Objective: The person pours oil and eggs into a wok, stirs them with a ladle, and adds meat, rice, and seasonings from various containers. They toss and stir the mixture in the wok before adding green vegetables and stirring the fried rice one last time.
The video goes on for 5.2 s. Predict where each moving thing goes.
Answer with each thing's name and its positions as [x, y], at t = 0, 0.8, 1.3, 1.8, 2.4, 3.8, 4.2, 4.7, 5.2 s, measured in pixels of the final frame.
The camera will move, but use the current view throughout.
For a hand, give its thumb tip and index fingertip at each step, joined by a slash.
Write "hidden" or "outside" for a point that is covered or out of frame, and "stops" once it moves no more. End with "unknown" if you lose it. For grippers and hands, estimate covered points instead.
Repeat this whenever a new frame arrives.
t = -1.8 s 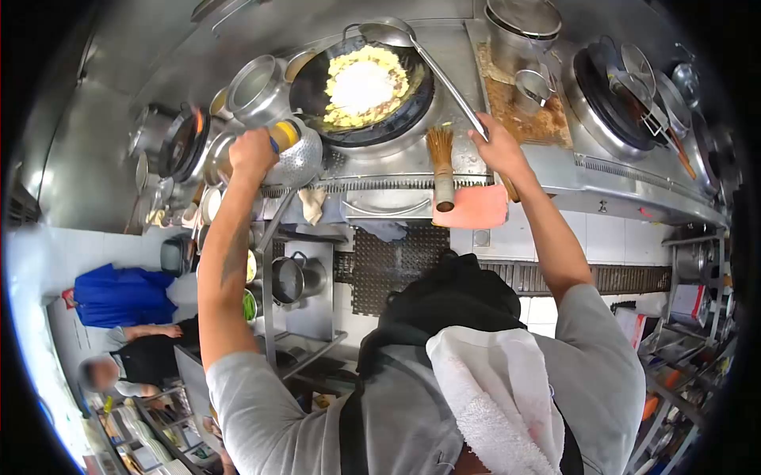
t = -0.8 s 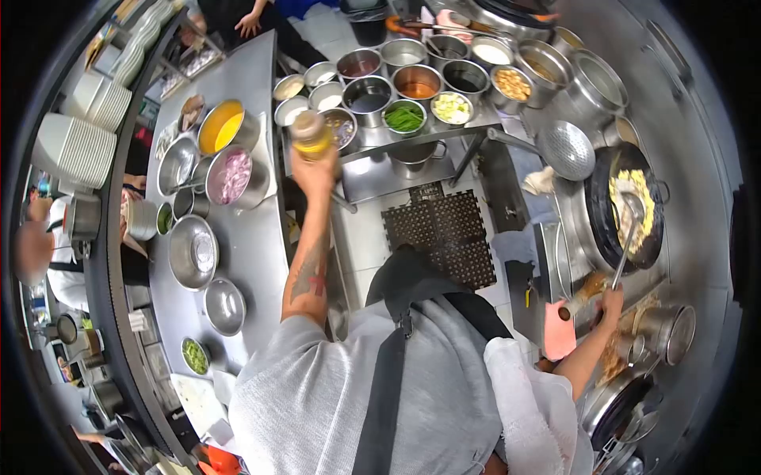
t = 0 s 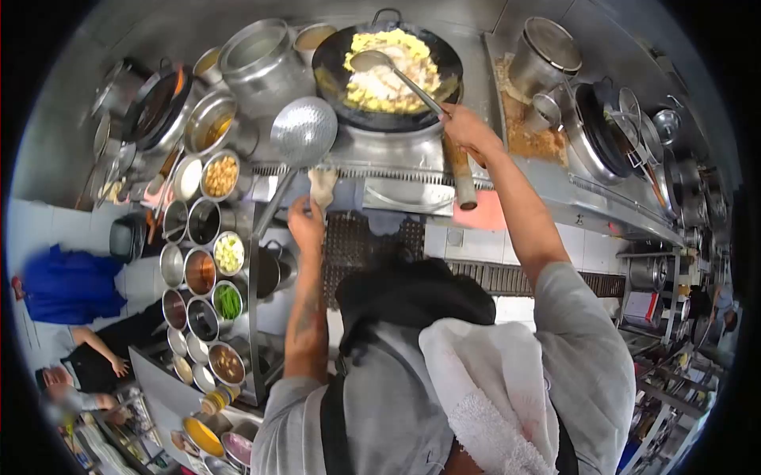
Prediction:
long metal ladle with wooden handle: [419, 93] [412, 77] [431, 77] [413, 102] [415, 87] [425, 31] [400, 35] [409, 34] [384, 26]
small beige cloth: [322, 185] [369, 131] [380, 119] [379, 158] [384, 154] [375, 119] stops
left hand: [316, 197]/[305, 198] [362, 113]/[380, 118] [377, 103]/[381, 104] [380, 144]/[387, 144] [385, 137]/[389, 140] [372, 100]/[383, 105] stops
right hand: [442, 110]/[439, 98] [431, 120]/[432, 109] [481, 137]/[474, 110] [457, 167]/[444, 129] [460, 144]/[448, 117] outside outside outside outside

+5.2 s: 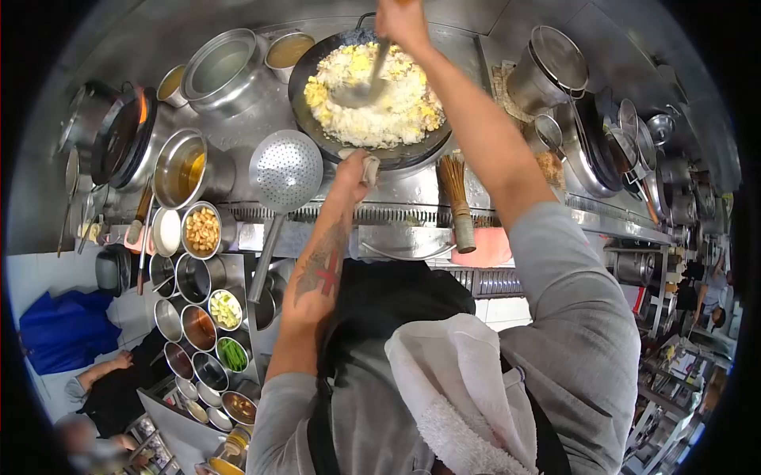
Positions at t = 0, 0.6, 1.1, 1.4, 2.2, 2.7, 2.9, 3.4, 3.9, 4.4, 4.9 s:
long metal ladle with wooden handle: [380, 59] [410, 65] [404, 142] [413, 134] [446, 194] [408, 149] [416, 57] [412, 61] [409, 66] [402, 68] [389, 59]
black wok of fried rice: [372, 97] [369, 99] [366, 112] [365, 146] [368, 167] [364, 138] [365, 138] [366, 106] stops
small beige cloth: [367, 167] [368, 167] [371, 178] [375, 202] [379, 237] [380, 186] [377, 223] [344, 205] [317, 244] [336, 234] [389, 168]
left hand: [364, 148]/[373, 152] [365, 147]/[373, 149] [368, 161]/[375, 165] [368, 182]/[375, 186] [371, 205]/[380, 209] [372, 169]/[378, 173] [379, 199]/[384, 202] [346, 185]/[352, 180] [320, 246]/[324, 225] [343, 233]/[352, 215] [381, 148]/[388, 151]
right hand: outside outside/[409, 18] [425, 73]/[422, 109] [444, 27]/[434, 55] [454, 127]/[445, 162] [433, 53]/[424, 86] outside/[434, 16] outside outside outside/[421, 0] outside

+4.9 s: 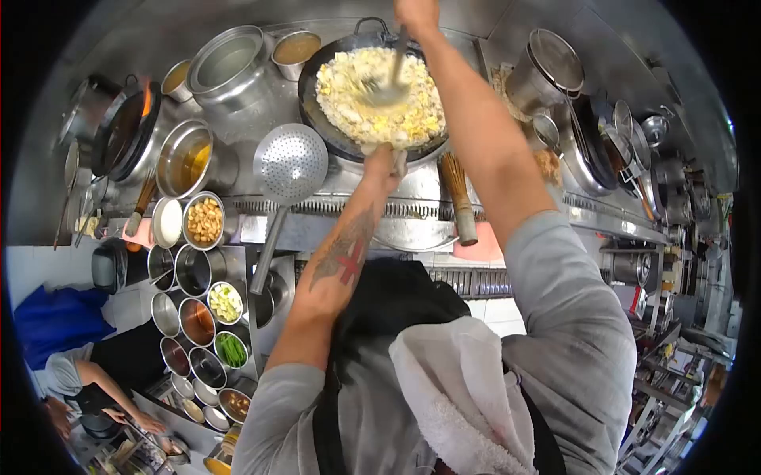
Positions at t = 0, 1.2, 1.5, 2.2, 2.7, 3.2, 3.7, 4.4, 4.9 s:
long metal ladle with wooden handle: [400, 53] [379, 61] [398, 70] [412, 104] [401, 53] [397, 29] [378, 58] [432, 136] [453, 163]
black wok of fried rice: [377, 97] [376, 96] [374, 97] [373, 97] [383, 92] [378, 93] [374, 94] [377, 113] [369, 141]
small beige cloth: [395, 159] [384, 157] [384, 156] [385, 156] [382, 157] [383, 159] [385, 159] [385, 201] [384, 239]
left hand: [388, 139]/[395, 143] [381, 134]/[386, 138] [381, 140]/[384, 142] [379, 135]/[385, 137] [377, 138]/[386, 142] [376, 139]/[386, 144] [378, 140]/[386, 143] [374, 173]/[382, 176] [378, 208]/[382, 206]
right hand: outside [375, 6]/[379, 27] [409, 8]/[412, 31] [440, 28]/[442, 52] outside outside outside/[388, 13] [451, 57]/[453, 88] [454, 123]/[446, 154]

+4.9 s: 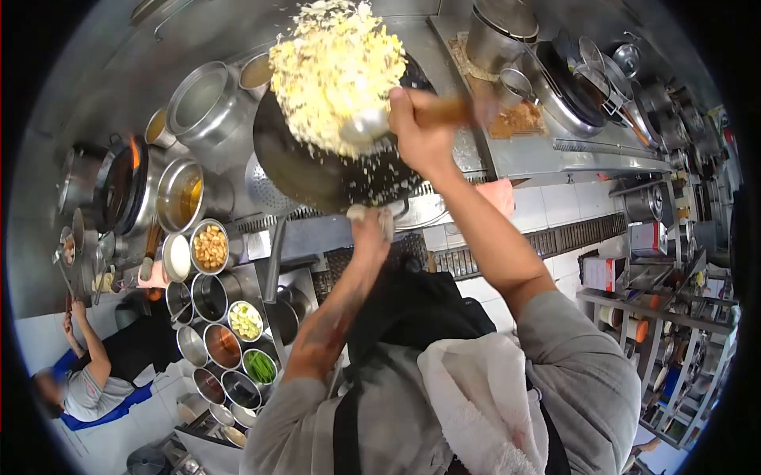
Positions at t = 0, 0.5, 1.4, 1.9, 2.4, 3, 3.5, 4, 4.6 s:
long metal ladle with wooden handle: [404, 116] [408, 103] [389, 92] [357, 78] outside [332, 48] [343, 44] [351, 40] hidden
black wok of fried rice: [342, 133] [344, 116] [344, 115] [342, 101] [347, 91] stops
small beige cloth: [379, 221] [378, 188] [370, 174] [367, 150] [365, 142] [315, 218] [321, 228] stops
left hand: [365, 192]/[369, 189] [363, 168]/[374, 170] [359, 152]/[363, 154] [354, 138]/[358, 138] [355, 126]/[363, 128] [321, 210]/[305, 221] [450, 234]/[440, 231] [458, 235]/[442, 222] [432, 335]/[418, 338]
right hand: [392, 80]/[396, 111] [393, 32]/[397, 66] [380, 10]/[391, 41] [350, 4]/[359, 35] unknown

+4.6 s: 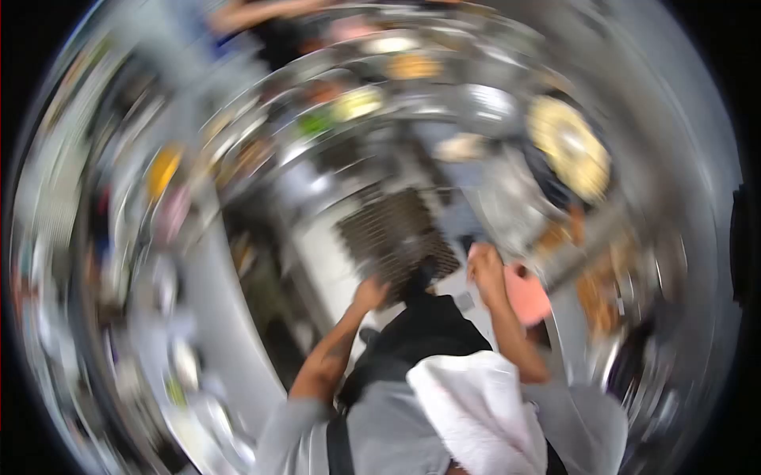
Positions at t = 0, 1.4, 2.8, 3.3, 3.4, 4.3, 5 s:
long metal ladle with wooden handle: hidden hidden [589, 184] [620, 204] [624, 187] hidden [636, 151]
small steel rice bowl: hidden hidden [536, 111] [606, 96] [572, 111] hidden hidden

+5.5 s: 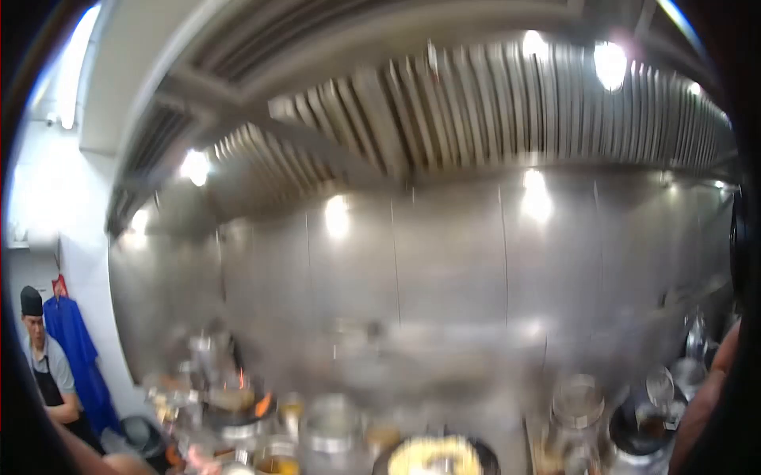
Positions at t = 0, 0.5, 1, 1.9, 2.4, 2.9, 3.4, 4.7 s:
black wok of fried rice: [438, 458] [438, 458] [438, 458] [438, 458] [434, 472] [433, 473] outside [428, 474]

